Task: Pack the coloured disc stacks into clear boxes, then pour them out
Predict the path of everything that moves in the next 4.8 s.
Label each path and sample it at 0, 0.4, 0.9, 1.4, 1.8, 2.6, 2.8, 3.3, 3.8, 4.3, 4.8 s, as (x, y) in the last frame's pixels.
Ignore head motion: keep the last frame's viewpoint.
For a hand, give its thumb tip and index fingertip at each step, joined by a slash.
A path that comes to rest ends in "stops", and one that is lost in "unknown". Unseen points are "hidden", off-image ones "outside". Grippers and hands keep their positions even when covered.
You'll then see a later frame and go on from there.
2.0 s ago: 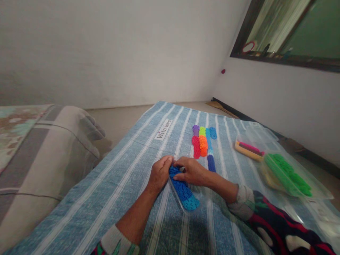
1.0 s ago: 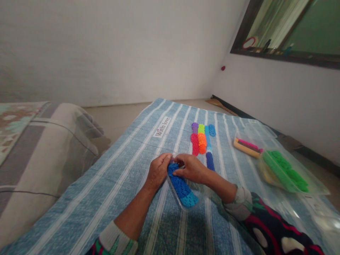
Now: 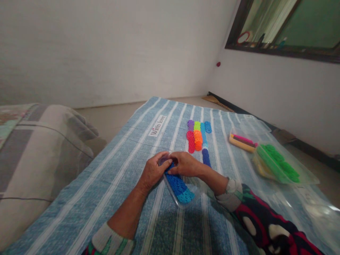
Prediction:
left hand: (171, 160)/(169, 154) (170, 160)/(170, 154) (170, 158)/(171, 154) (170, 160)/(170, 155) (169, 162)/(169, 152) (167, 166)/(172, 155) (168, 166)/(173, 155) (167, 166)/(170, 154) stops
right hand: (170, 172)/(164, 163) (170, 168)/(167, 168) (170, 168)/(165, 167) (170, 172)/(164, 168) (172, 170)/(165, 169) (173, 162)/(167, 163) (174, 161)/(167, 163) (201, 129)/(198, 129) (206, 132)/(204, 119) (207, 131)/(201, 122) (208, 129)/(204, 126)

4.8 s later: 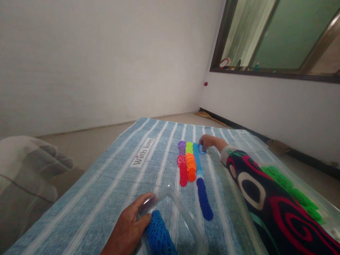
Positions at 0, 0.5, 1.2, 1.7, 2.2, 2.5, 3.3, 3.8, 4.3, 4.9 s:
short blue disc stack: (202, 148) (204, 148) (205, 154) (145, 223) (143, 230) (147, 224) (151, 223) (150, 230) stops
left hand: (151, 213)/(155, 196) (151, 213)/(155, 196) (154, 218)/(160, 197) (153, 221)/(162, 196) (150, 230)/(161, 197) (152, 227)/(161, 201) (151, 223)/(159, 195) (151, 220)/(161, 194) (151, 211)/(159, 193) (152, 208)/(159, 194)
right hand: (204, 151)/(199, 147) (205, 151)/(201, 146) (207, 159)/(203, 154) (159, 212)/(148, 210) (152, 224)/(142, 218) (158, 225)/(144, 209) (155, 224)/(148, 213) (155, 225)/(147, 222) (154, 236)/(145, 234) (153, 230)/(147, 221)

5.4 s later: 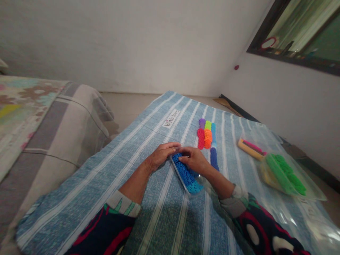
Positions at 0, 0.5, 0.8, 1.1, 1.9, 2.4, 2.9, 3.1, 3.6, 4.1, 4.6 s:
left hand: (177, 150)/(181, 146) (177, 150)/(181, 146) (181, 154)/(182, 146) (185, 156)/(182, 145) (182, 156)/(183, 146) (181, 155)/(182, 146) (182, 156)/(182, 146) (182, 156)/(183, 146) (181, 157)/(183, 146) stops
right hand: (180, 160)/(175, 155) (184, 157)/(175, 152) (191, 161)/(185, 157) (197, 171)/(191, 171) (194, 169)/(191, 169) (195, 173)/(192, 172) (195, 171)/(190, 169) (197, 172)/(194, 171) (188, 146)/(186, 148) (183, 150)/(178, 149) (181, 155)/(172, 152)

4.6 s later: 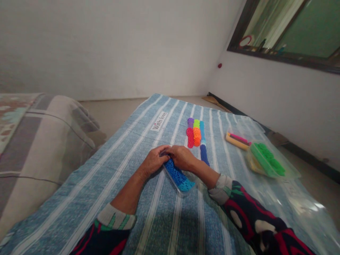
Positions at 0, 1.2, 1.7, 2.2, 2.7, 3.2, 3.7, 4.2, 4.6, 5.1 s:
short blue disc stack: (168, 162) (176, 161) (176, 161) (176, 161) (176, 161) (176, 161) (176, 161) (176, 161) (176, 161) hidden
left hand: (170, 158)/(173, 148) (172, 151)/(170, 145) (170, 151)/(168, 145) (173, 154)/(170, 146) (176, 157)/(170, 146) (173, 154)/(168, 145) (180, 142)/(177, 138) (193, 144)/(191, 148) (196, 145)/(195, 147) (197, 142)/(200, 144)
right hand: (171, 157)/(162, 156) (218, 169)/(213, 167) (214, 170)/(210, 168) (215, 173)/(210, 171) (215, 173)/(211, 172) (214, 172)/(211, 172) (210, 171)/(208, 168) (204, 165)/(203, 159) (202, 165)/(202, 156) (201, 163)/(201, 155)

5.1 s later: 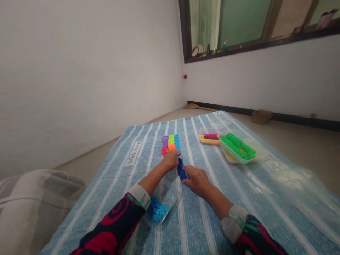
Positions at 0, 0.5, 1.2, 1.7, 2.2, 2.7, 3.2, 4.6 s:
left hand: (175, 160)/(180, 161) (176, 159)/(180, 160) (175, 156)/(181, 153) (174, 155)/(179, 154) (175, 155)/(179, 153) (176, 153)/(181, 151) (179, 154)/(179, 156) (180, 164)/(184, 164)

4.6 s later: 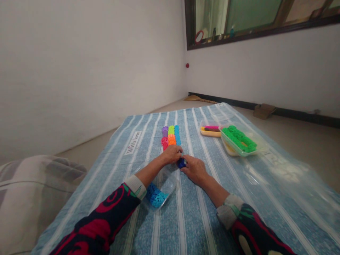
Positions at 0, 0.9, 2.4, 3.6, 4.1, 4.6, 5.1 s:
navy and pale blue disc stack: (182, 162) (183, 163) (165, 184) (168, 188) stops
left hand: (178, 155)/(182, 154) (182, 157)/(185, 158) (163, 177)/(167, 178) (163, 182)/(167, 182) (164, 185)/(167, 184) (157, 184)/(165, 183) (154, 185)/(160, 189)
right hand: (182, 168)/(182, 160) (183, 168)/(181, 158) (168, 192)/(162, 183) (175, 184)/(173, 190) (178, 187)/(175, 194) (174, 182)/(171, 185) (176, 168)/(174, 171)

